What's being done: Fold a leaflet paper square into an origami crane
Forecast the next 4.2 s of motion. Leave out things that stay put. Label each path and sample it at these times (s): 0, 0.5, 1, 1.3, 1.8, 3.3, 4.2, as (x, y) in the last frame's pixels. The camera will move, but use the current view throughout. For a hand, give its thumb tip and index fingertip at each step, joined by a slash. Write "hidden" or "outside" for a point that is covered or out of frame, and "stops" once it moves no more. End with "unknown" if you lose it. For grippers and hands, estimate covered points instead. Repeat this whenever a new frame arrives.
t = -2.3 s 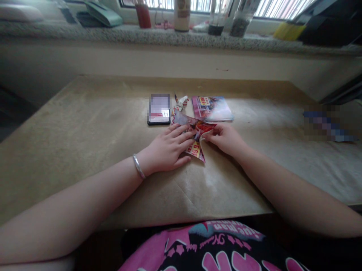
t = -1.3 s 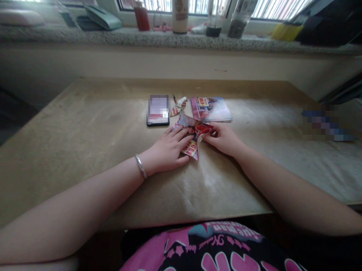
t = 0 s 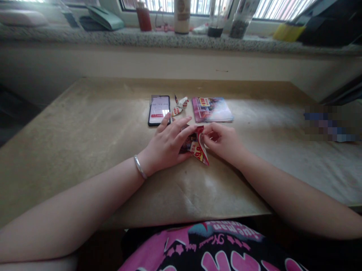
colorful printed leaflet square: (195, 143) (194, 133) (191, 138) (189, 141) (192, 135) (193, 125) (193, 125)
left hand: (192, 153)/(197, 127) (190, 146)/(189, 147) (191, 146)/(192, 118) (190, 145)/(191, 127) (191, 141)/(193, 130) (194, 138)/(192, 131) (189, 140)/(194, 132)
right hand: (202, 137)/(203, 139) (202, 135)/(208, 135) (202, 141)/(200, 140) (200, 143)/(195, 145) (195, 143)/(194, 134) (203, 139)/(200, 139) (206, 137)/(206, 141)

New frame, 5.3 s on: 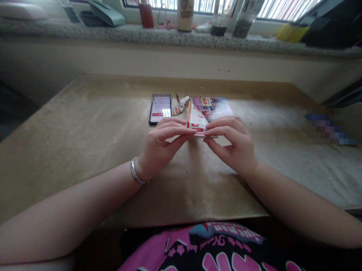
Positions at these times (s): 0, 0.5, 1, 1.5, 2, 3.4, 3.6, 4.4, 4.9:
colorful printed leaflet square: (197, 125) (197, 130) (197, 131) (198, 129) (199, 132) (198, 134) (198, 133) stops
left hand: (191, 137)/(195, 133) (188, 135)/(193, 133) (188, 134)/(187, 120) (193, 140)/(192, 139) (192, 139)/(190, 138) (197, 143)/(193, 145) (196, 144)/(193, 144) (195, 143)/(189, 146) (194, 142)/(189, 146)
right hand: (207, 140)/(205, 138) (207, 139)/(205, 138) (209, 136)/(208, 137) (204, 139)/(206, 139) (205, 139)/(205, 141) (202, 143)/(202, 146) stops

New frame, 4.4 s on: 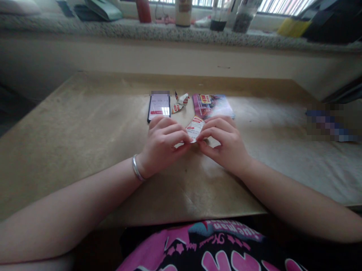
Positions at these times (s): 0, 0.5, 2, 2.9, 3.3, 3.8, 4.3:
left hand: (193, 141)/(187, 144) (193, 141)/(187, 144) (193, 142)/(187, 142) (184, 134)/(184, 135) (182, 141)/(186, 144) (184, 147)/(189, 134) (188, 152)/(188, 149)
right hand: (201, 140)/(200, 143) (203, 138)/(201, 142) (205, 136)/(204, 140) (206, 137)/(207, 137) (212, 131)/(211, 122) (214, 137)/(214, 140) (211, 141)/(209, 142)

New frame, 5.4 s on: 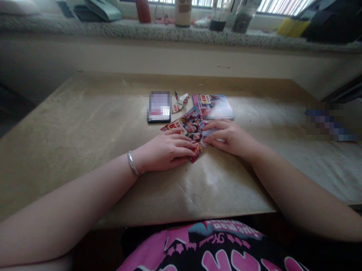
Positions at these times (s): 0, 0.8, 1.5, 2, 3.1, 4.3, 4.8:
right hand: (209, 141)/(204, 143) (206, 136)/(204, 137) (203, 140)/(202, 142) (211, 136)/(206, 137) (204, 128)/(202, 126) (203, 125)/(204, 122) (206, 126)/(210, 121)

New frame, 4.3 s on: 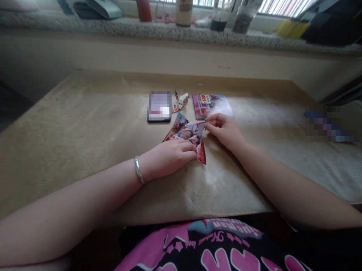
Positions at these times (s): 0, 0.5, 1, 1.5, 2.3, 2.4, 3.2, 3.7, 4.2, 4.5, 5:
colorful printed leaflet square: (188, 135) (189, 135) (189, 134) (189, 134) (191, 134) (192, 134) (191, 141) (190, 144) (188, 145) (186, 144) (187, 137)
left hand: (192, 157)/(196, 160) (193, 158)/(197, 158) (192, 155)/(199, 154) (193, 157)/(200, 156) (192, 154)/(194, 149) (190, 153)/(195, 143) (187, 153)/(195, 118) (187, 154)/(196, 120) (187, 153)/(196, 120) (189, 154)/(196, 122) (192, 149)/(192, 111)
right hand: (203, 125)/(204, 122) (206, 126)/(210, 121) (204, 125)/(210, 121) (202, 126)/(209, 124) (201, 132)/(206, 125) (201, 133)/(205, 125) (199, 140)/(202, 138) (198, 142)/(200, 140) (197, 141)/(198, 140) (198, 142)/(198, 139) (195, 141)/(193, 133)

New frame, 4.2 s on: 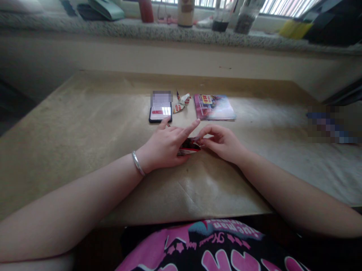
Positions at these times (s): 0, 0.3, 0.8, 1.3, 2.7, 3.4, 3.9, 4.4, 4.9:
colorful printed leaflet square: (189, 145) (187, 144) (188, 137) (188, 137) (193, 123) stops
left hand: (188, 153)/(197, 121) (190, 154)/(197, 123) (193, 149)/(193, 112) (195, 149)/(190, 111) (194, 138)/(200, 135) (196, 138)/(197, 137) (195, 137)/(195, 137) (193, 135)/(192, 135) (194, 138)/(194, 138)
right hand: (198, 142)/(199, 140) (199, 142)/(199, 140) (196, 142)/(194, 133) (197, 141)/(192, 133) (204, 137)/(200, 136) (204, 135)/(204, 133) (207, 134)/(205, 134) (209, 131)/(208, 133) (205, 136)/(203, 137)

